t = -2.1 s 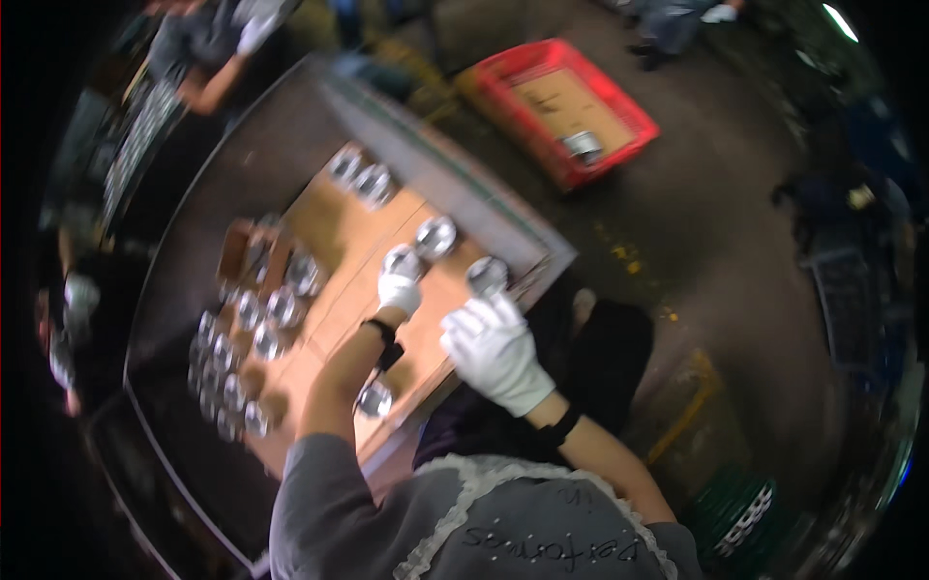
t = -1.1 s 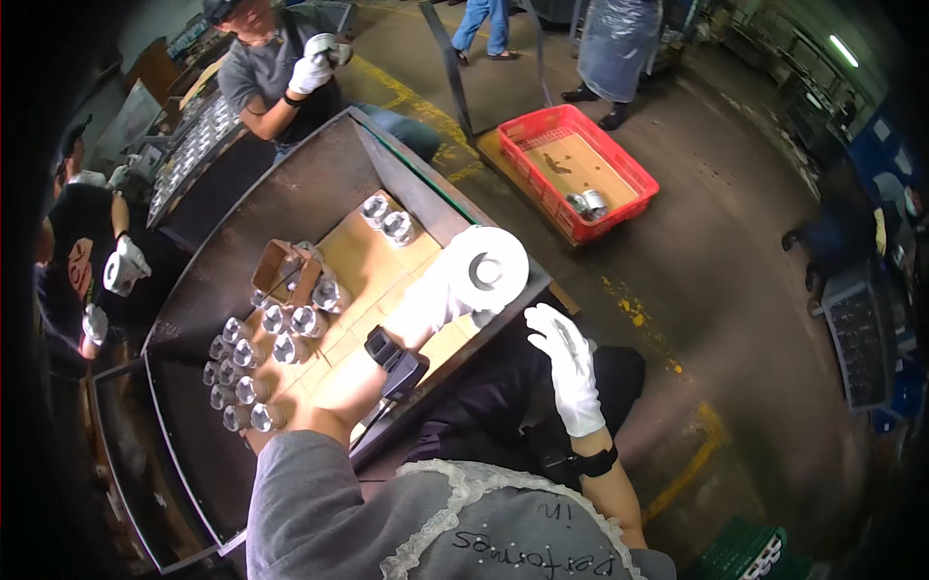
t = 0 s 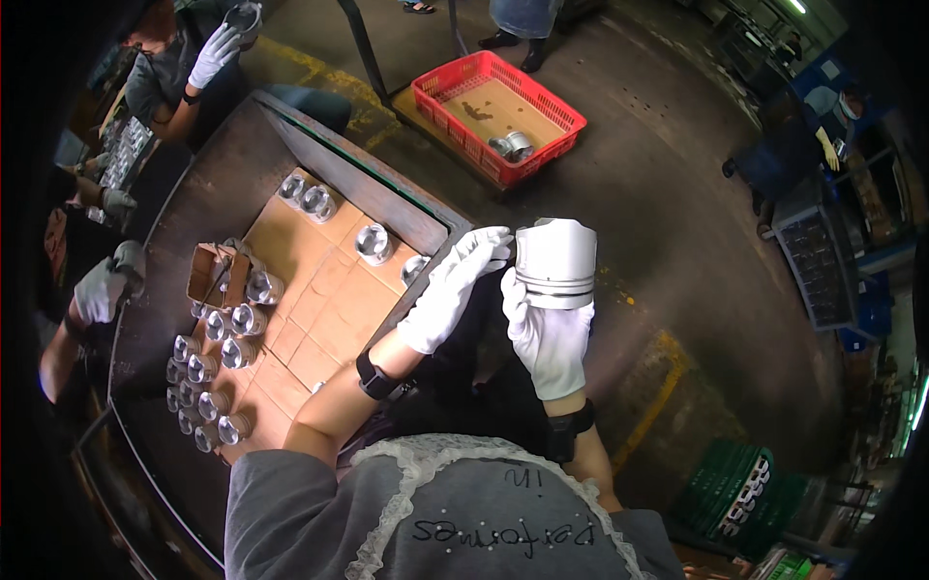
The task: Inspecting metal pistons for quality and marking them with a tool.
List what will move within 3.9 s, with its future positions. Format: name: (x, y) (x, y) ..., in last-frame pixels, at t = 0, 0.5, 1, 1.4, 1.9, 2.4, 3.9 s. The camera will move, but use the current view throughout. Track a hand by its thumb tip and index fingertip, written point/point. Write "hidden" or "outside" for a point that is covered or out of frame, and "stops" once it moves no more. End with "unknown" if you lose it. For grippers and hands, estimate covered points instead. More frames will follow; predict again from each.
silver metal piston: (556, 264) (532, 265) (492, 271) (494, 269) (543, 295) (541, 298) (305, 377)
left hand: (484, 246)/(504, 232) (468, 238)/(465, 205) (484, 263)/(511, 253) (483, 270)/(507, 248) (549, 335)/(520, 247) (558, 333)/(528, 252) (299, 370)/(295, 365)
right hand: (580, 270)/(530, 246) (571, 279)/(515, 261) (480, 310)/(576, 265) (480, 306)/(572, 264) (583, 281)/(549, 249) (588, 272)/(549, 244) (370, 325)/(372, 301)

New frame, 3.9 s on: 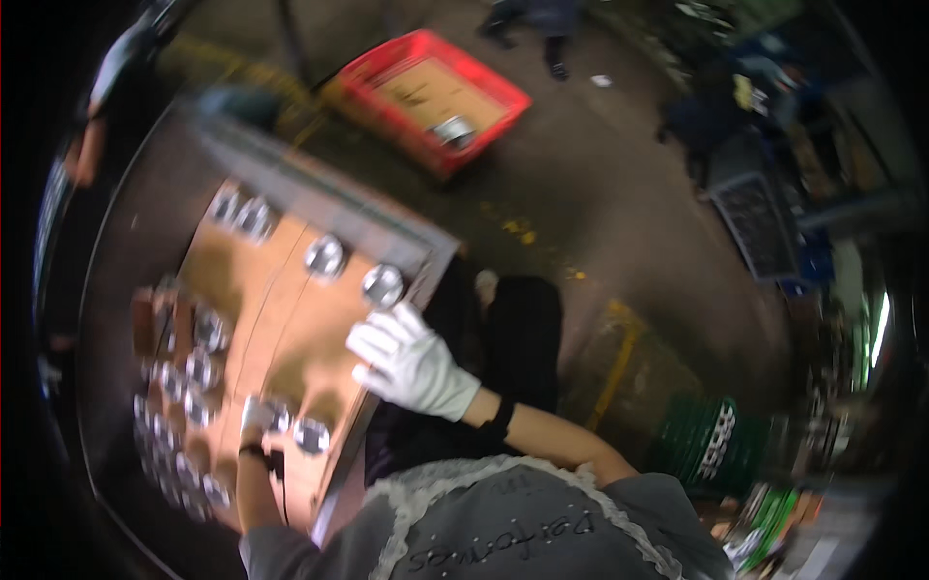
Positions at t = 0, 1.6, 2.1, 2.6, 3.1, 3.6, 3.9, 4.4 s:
silver metal piston: (276, 416) (289, 464) stops
white work glove: hidden (482, 286) (453, 291) (451, 291) (446, 287) (441, 288) (445, 290) (444, 297)
left hand: (265, 408)/(260, 403) (464, 231)/(466, 236) (462, 231)/(462, 246) (464, 231)/(461, 243) (439, 244)/(446, 223) (443, 238)/(442, 243) (444, 241)/(447, 245) (445, 246)/(449, 245)
right hand: (362, 374)/(360, 348) (799, 367)/(813, 394) (817, 405)/(831, 429) (814, 465)/(828, 484) (759, 549)/(789, 550) (540, 364)/(537, 360) (472, 357)/(477, 353) (461, 350)/(461, 344)

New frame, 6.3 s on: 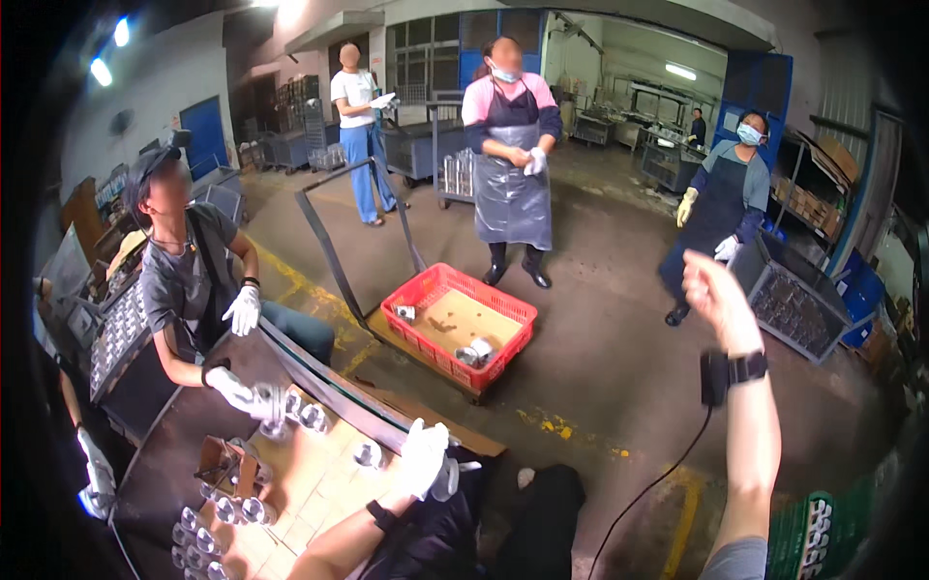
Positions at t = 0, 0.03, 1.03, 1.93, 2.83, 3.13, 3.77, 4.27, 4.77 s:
white work glove: (447, 474) (448, 475) (444, 471) (456, 450) (524, 471) (549, 451) (528, 466) (518, 489) hidden
left hand: (441, 438)/(447, 437) (441, 438)/(448, 437) (436, 437)/(446, 446) (402, 395)/(426, 392) (480, 449)/(490, 451) (529, 471)/(522, 453) (530, 478)/(524, 477) (510, 503)/(506, 493) (522, 528)/(516, 520)
right hand: (699, 254)/(703, 267) (692, 264)/(697, 276) (607, 376)/(610, 382) (540, 465)/(524, 455) (556, 475)/(545, 472) (537, 464)/(544, 454) (529, 469)/(525, 458) (500, 489)/(494, 478) (515, 480)/(496, 484)

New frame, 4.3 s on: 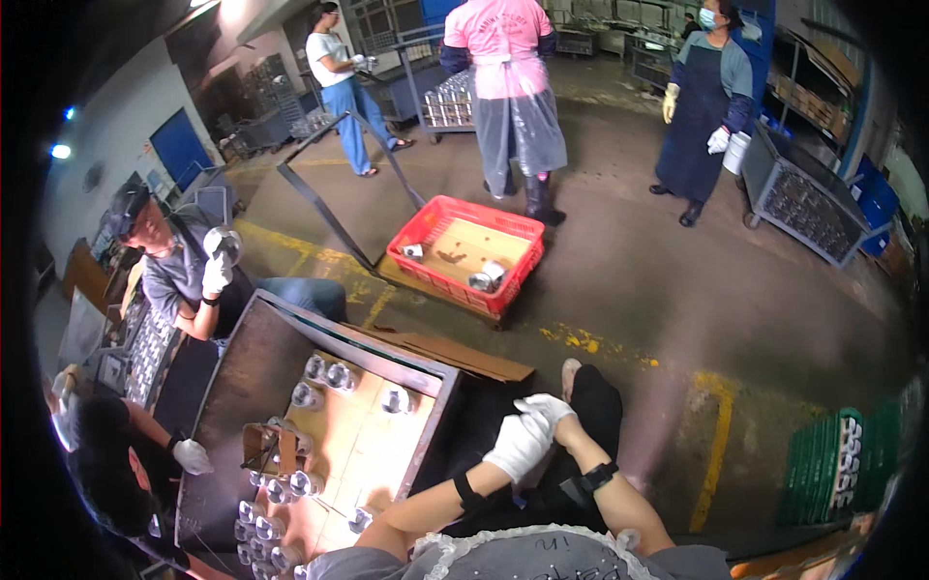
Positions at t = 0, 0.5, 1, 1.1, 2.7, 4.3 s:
silver metal piston: hidden hidden hidden hidden (386, 439) (408, 414)
left hand: (538, 429)/(532, 418) (554, 454)/(546, 446) (568, 446)/(553, 438) (568, 446)/(558, 438) (465, 449)/(476, 437) (388, 380)/(404, 372)
right hand: (528, 414)/(521, 402) (544, 402)/(526, 408) (526, 419)/(520, 409) (529, 424)/(523, 414) (527, 473)/(526, 461) (491, 422)/(473, 396)

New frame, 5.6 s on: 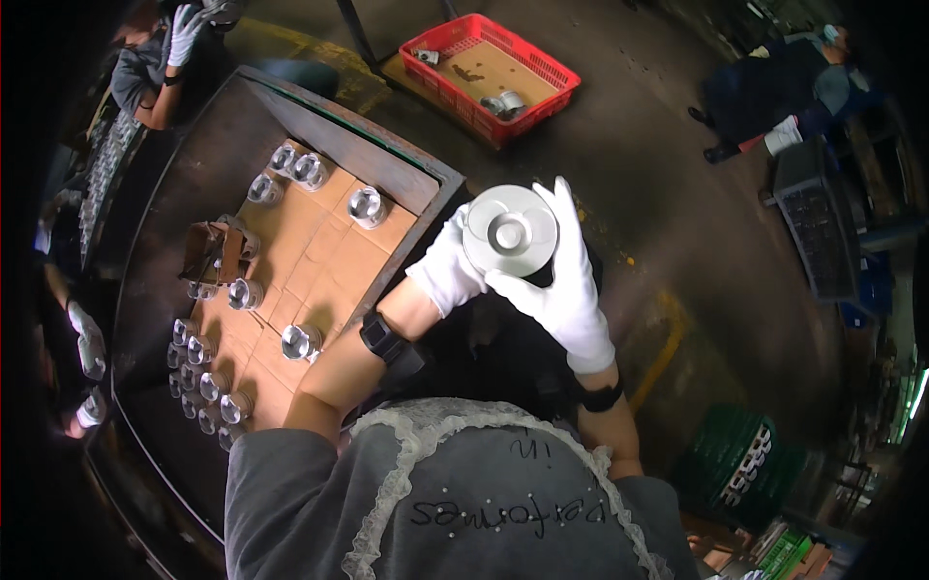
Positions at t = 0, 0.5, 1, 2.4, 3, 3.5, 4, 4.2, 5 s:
silver metal piston: (509, 232) (506, 237) (507, 244) (530, 246) (549, 230) (577, 224) (567, 276) (563, 280) (534, 254)
left hand: (523, 256)/(528, 214) (474, 192)/(491, 189) (509, 213)/(518, 190) (518, 219)/(530, 210) (507, 207)/(516, 189) (510, 234)/(514, 218) (572, 305)/(568, 237) (566, 308)/(570, 244) (536, 307)/(504, 214)
right hand: (505, 273)/(568, 189) (543, 260)/(559, 219) (540, 270)/(563, 226) (503, 285)/(572, 227) (584, 256)/(555, 222) (537, 264)/(621, 220) (641, 250)/(605, 207) (644, 254)/(606, 209) (605, 238)/(570, 212)

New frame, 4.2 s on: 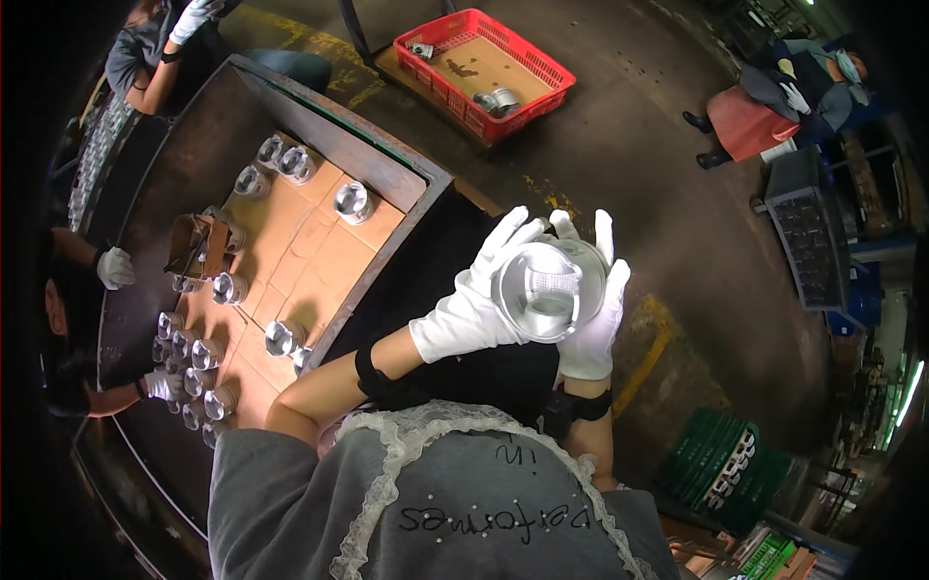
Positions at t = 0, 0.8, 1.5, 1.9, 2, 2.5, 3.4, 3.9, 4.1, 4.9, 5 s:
silver metal piston: (549, 289) (526, 260) (391, 251) (419, 254) (418, 261) (375, 250) (463, 306) (462, 341) (462, 327) (435, 346) (435, 345)
black marker pen: hidden hidden hidden hidden hidden (183, 245) (505, 211) (528, 232) (560, 231) (519, 298) (501, 296)
left hand: (551, 315)/(557, 250) (520, 313)/(490, 216) (239, 317)/(232, 315) (176, 270)/(173, 262) (179, 269)/(176, 263) (168, 259)/(170, 260) (453, 349)/(468, 251) (444, 352)/(487, 280) (438, 307)/(486, 280) (409, 360)/(455, 284) (412, 353)/(452, 281)
right hand: (634, 263)/(595, 214) (594, 244)/(558, 216) (408, 201)/(364, 219) (430, 212)/(387, 219) (425, 224)/(391, 223) (374, 223)/(359, 222) (536, 226)/(499, 221) (504, 221)/(504, 240) (535, 218)/(549, 244) (458, 316)/(490, 302) (455, 307)/(483, 296)

